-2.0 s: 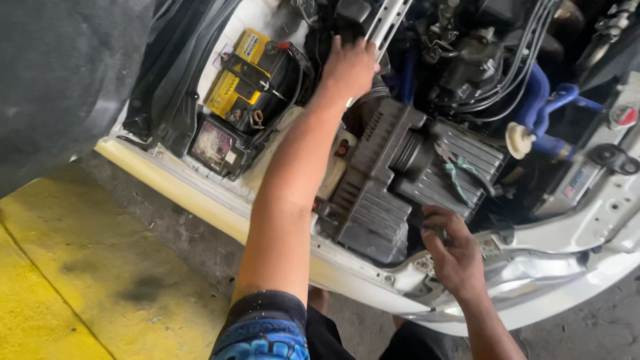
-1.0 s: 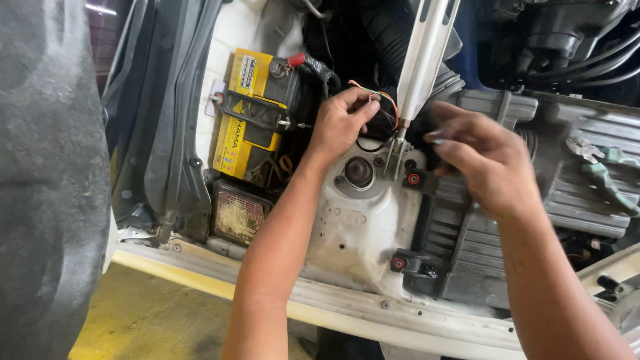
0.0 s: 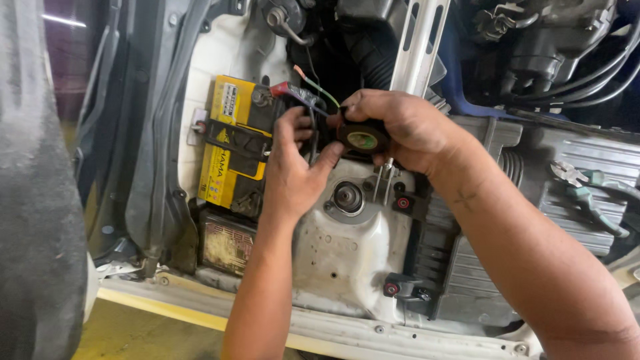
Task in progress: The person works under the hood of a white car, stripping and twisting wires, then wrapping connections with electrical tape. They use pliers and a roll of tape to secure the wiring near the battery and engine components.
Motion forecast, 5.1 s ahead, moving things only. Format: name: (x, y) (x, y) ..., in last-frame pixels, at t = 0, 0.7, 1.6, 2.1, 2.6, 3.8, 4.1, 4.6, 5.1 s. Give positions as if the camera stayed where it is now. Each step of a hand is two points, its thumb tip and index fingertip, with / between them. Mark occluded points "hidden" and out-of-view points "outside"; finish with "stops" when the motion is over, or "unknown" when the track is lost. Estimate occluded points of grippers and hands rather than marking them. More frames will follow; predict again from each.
black electrical tape roll: (362, 137) hidden (365, 194) (374, 199) (373, 191) (365, 164) (368, 140) (364, 113) (364, 116)
black relay with colored wires: (316, 105) (327, 136) (330, 177) (339, 166) (351, 170) (361, 146) (355, 131) (347, 121) (344, 132)
left hand: (341, 148)/(306, 111) (309, 141)/(302, 145) (322, 194)/(329, 160) (339, 175)/(336, 159) (347, 183)/(347, 156) (354, 140)/(349, 142) (355, 135)/(352, 117) (343, 136)/(340, 135) (343, 134)/(344, 128)
right hand: (353, 108)/(343, 115) (358, 170)/(351, 169) (360, 203)/(357, 196) (378, 185)/(370, 183) (382, 177)/(376, 173) (352, 163)/(368, 140) (363, 155)/(364, 120) (357, 116)/(358, 103) (362, 143)/(388, 100)

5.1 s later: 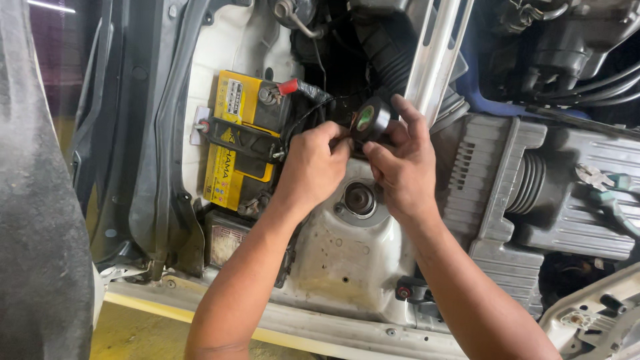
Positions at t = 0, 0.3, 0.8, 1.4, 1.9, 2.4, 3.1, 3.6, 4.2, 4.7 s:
black electrical tape roll: (370, 120) (366, 156) (376, 135) (351, 164) hidden hidden (351, 116) hidden hidden (371, 126)
black relay with colored wires: (348, 137) (351, 137) (355, 138) (354, 143) (353, 143) (313, 141) (311, 127) (346, 144) (348, 151) (335, 119)
left hand: (347, 140)/(348, 132) (341, 138)/(348, 117) (347, 149)/(343, 142) (334, 134)/(336, 134) (352, 155)/(342, 148) (354, 171)/(352, 163) (340, 146)/(339, 140) (346, 152)/(339, 143) (349, 157)/(340, 146) (342, 141)/(341, 140)
right hand: (368, 149)/(394, 103) (367, 173)/(377, 147) (379, 137)/(377, 126) (364, 186)/(364, 143) (377, 150)/(365, 148) (305, 123)/(313, 117) (347, 131)/(377, 76) (367, 139)/(367, 123) (379, 185)/(372, 173) (363, 144)/(396, 106)

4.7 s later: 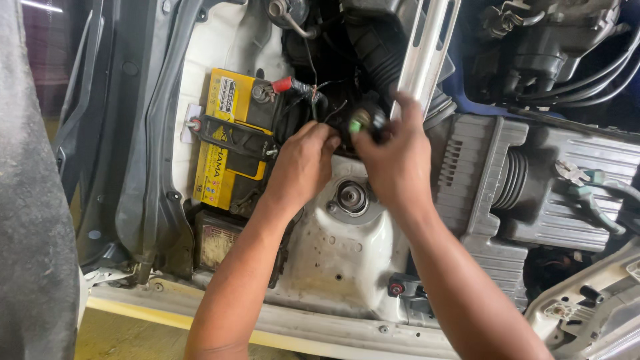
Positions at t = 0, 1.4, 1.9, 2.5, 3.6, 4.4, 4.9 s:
black electrical tape roll: (364, 123) (352, 176) (359, 155) (366, 132) (348, 122) (348, 155) (338, 121)
black relay with colored wires: (328, 116) (341, 148) (344, 152) (340, 132) (354, 144) (336, 142) (349, 145)
left hand: (335, 138)/(334, 137) (350, 172)/(337, 155) (349, 162)/(340, 148) (334, 146)/(335, 144) (351, 122)/(344, 107) (341, 157)/(338, 139) (343, 127)/(332, 112)
right hand: (356, 141)/(388, 105) (377, 196)/(367, 172) (362, 173)/(365, 160) (353, 156)/(383, 112) (356, 151)/(364, 149) (359, 147)/(363, 144) (353, 150)/(360, 147)

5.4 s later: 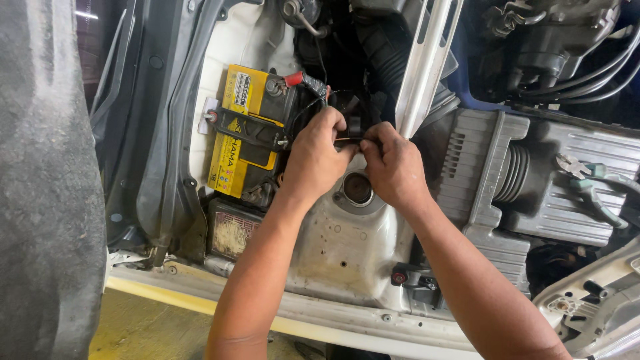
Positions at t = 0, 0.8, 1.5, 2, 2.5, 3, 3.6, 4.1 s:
black electrical tape roll: (351, 126) (353, 108) (366, 111) (356, 144) (352, 139) (356, 150) (364, 154) (363, 175)
black relay with colored wires: (349, 140) (356, 134) (349, 130) (347, 114) (354, 127) (360, 120) (355, 128) (362, 132)
left hand: (357, 143)/(339, 122) (349, 122)/(336, 97) (359, 136)/(354, 101) (353, 128)/(351, 125) (363, 145)/(338, 112) (367, 121)/(348, 112) (355, 147)/(351, 134) (356, 138)/(355, 141)
right hand: (365, 142)/(370, 138) (365, 139)/(371, 137) (363, 140)/(365, 138) (366, 141)/(369, 135) (365, 139)/(365, 135) (363, 140)/(365, 137) (365, 146)/(370, 130) (360, 197)/(368, 174)

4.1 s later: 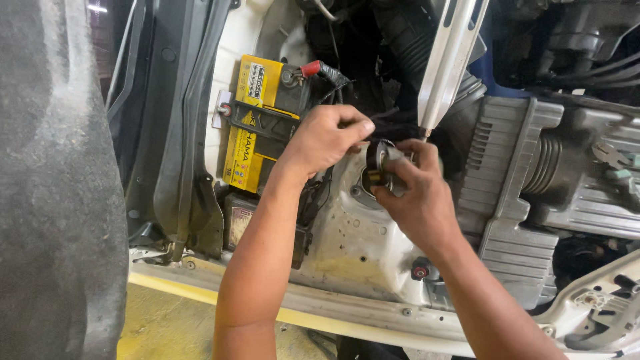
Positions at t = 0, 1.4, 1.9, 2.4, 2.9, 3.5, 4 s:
black electrical tape roll: (381, 165) hidden (473, 209) (571, 197) (577, 191) (584, 183) hidden
black relay with colored wires: (378, 120) (371, 132) (375, 124) (367, 116) (353, 131) (341, 136) (367, 136)
left hand: (372, 126)/(370, 130) (368, 124)/(361, 135) (367, 115)/(353, 116) (369, 120)/(352, 120) (328, 117)/(333, 101) (347, 144)/(324, 146) (344, 135)/(332, 127)
right hand: (378, 188)/(385, 164) (359, 146)/(365, 147) (437, 218)/(479, 171) (530, 214)/(581, 167) (367, 137)/(351, 110) (374, 123)/(369, 120) (410, 98)/(403, 76)

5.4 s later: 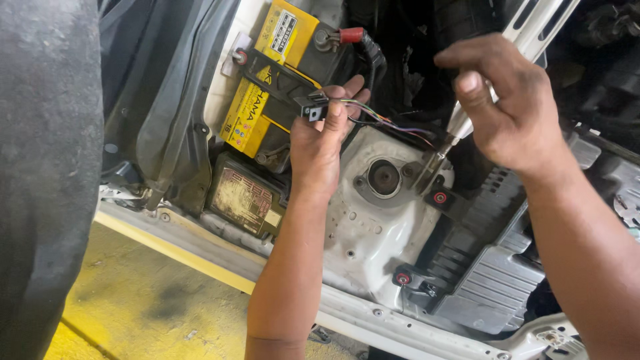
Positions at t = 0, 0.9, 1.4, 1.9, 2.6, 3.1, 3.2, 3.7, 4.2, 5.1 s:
black relay with colored wires: (330, 109) (342, 114) (380, 132) (343, 117) (368, 145) (373, 133) (358, 126) (348, 131) (358, 127) (359, 128)
left hand: (337, 104)/(339, 90) (359, 126)/(363, 98) (407, 152)/(398, 111) (374, 110)/(361, 103) (384, 142)/(374, 82) (388, 131)/(369, 101) (385, 131)/(369, 125) (374, 138)/(356, 138) (379, 132)/(363, 123) (375, 139)/(357, 128)
right hand: (460, 76)/(449, 56) (402, 106)/(407, 106) (372, 70)/(362, 62) (385, 84)/(386, 22) (385, 143)/(368, 120) (388, 134)/(377, 117) (392, 139)/(377, 124) (383, 137)/(378, 130) (384, 130)/(386, 115) (417, 210)/(421, 181)

